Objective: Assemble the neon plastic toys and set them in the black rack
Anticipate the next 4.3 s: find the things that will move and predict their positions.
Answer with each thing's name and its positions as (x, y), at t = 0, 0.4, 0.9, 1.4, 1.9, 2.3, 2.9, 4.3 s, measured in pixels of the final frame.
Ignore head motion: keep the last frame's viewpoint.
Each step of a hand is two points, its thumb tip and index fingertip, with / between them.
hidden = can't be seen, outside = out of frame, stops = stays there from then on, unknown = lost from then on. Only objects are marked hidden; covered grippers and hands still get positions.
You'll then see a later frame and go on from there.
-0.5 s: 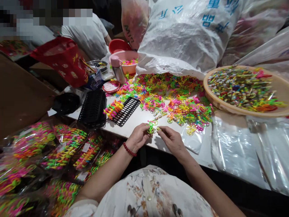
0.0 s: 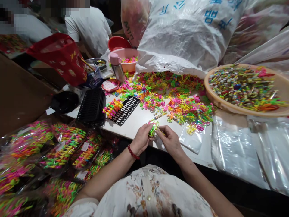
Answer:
green plastic toy bicycle: (153, 130) (154, 130) (154, 129) (160, 129) hidden hidden hidden hidden
pink plastic toy bicycle: hidden hidden hidden hidden hidden (144, 109) (153, 120) (152, 130)
left hand: (155, 124)/(153, 128) (154, 125)/(152, 129) (153, 126)/(150, 129) (156, 123)/(155, 128) (153, 109)/(155, 106) (143, 104)/(142, 106) (150, 118)/(151, 118) (152, 121)/(151, 124)
right hand: (157, 131)/(157, 129) (157, 131)/(157, 131) (156, 133)/(156, 132) (166, 131)/(164, 130) (157, 120)/(154, 120) (160, 121)/(161, 122) (156, 122)/(156, 123) (155, 129)/(155, 129)

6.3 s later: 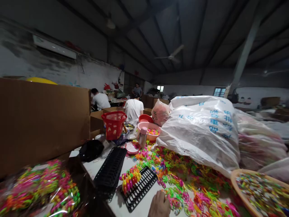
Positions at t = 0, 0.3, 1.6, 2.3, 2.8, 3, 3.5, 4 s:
left hand: (166, 208)/(169, 205) (166, 197)/(165, 203) outside (170, 216)/outside outside outside outside outside

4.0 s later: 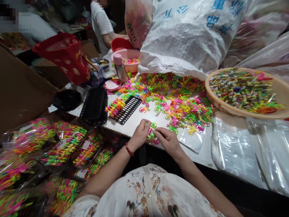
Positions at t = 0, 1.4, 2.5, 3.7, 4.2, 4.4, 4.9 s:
green plastic toy bicycle: (152, 131) (145, 123) hidden hidden hidden hidden hidden
orange and pink toy bicycle: hidden (144, 109) (144, 109) (144, 109) (148, 110) (145, 112) (145, 117)
left hand: (151, 123)/(151, 126) (147, 125)/(142, 120) (151, 125)/(147, 121) (152, 123)/(153, 125) (148, 111)/(149, 113) (146, 113)/(146, 116) (144, 114)/(144, 119)
right hand: (155, 132)/(152, 132) (156, 111)/(154, 112) (156, 128)/(155, 127) (154, 133)/(154, 137) (170, 123)/(169, 124) (183, 118)/(182, 118) (176, 109)/(175, 110)

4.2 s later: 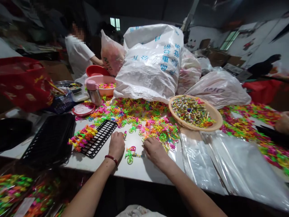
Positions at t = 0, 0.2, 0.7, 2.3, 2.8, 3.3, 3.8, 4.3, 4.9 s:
orange and pink toy bicycle: (124, 135) (119, 138) (119, 144) hidden hidden (127, 157) (127, 160) stops
left hand: (123, 136)/(124, 137) (121, 138)/(122, 141) (119, 141)/(119, 146) unknown
right hand: (145, 146)/(144, 148) (155, 140)/(155, 140) (149, 131)/(148, 132) (137, 113)/(139, 114) unknown

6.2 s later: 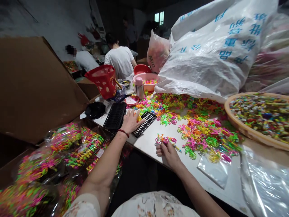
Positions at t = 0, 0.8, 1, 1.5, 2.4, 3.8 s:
black slotted rack with neon toys: (143, 124) (148, 141) (150, 141) (151, 141) (149, 141) (162, 142)
orange and pink toy bicycle: hidden (157, 129) (150, 131) (150, 135) hidden hidden
left hand: (144, 120)/(140, 112) (147, 136)/(148, 124) (147, 135)/(148, 124) (147, 137)/(151, 125) (149, 133)/(153, 124) (159, 142)/(163, 131)

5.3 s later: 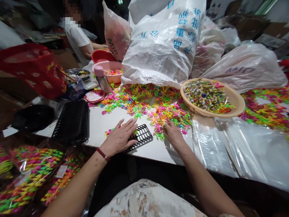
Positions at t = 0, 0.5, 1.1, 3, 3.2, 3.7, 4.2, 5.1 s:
black slotted rack with neon toys: (137, 137) (133, 141) (132, 142) (137, 139) stops
yellow-green plastic toy: hidden hidden hidden hidden hidden (147, 122) (147, 124) (145, 129)
left hand: (137, 141)/(139, 126) (137, 142)/(139, 122) (140, 141)/(142, 123) (144, 143)/(146, 123) (144, 143)/(145, 123) (143, 140)/(144, 123) (143, 140)/(144, 122) (143, 141)/(147, 124)
right hand: (166, 129)/(165, 130) (138, 127)/(138, 129) (140, 131)/(138, 131) (144, 122)/(143, 122) (145, 119)/(146, 118) (145, 123)/(145, 124) unknown

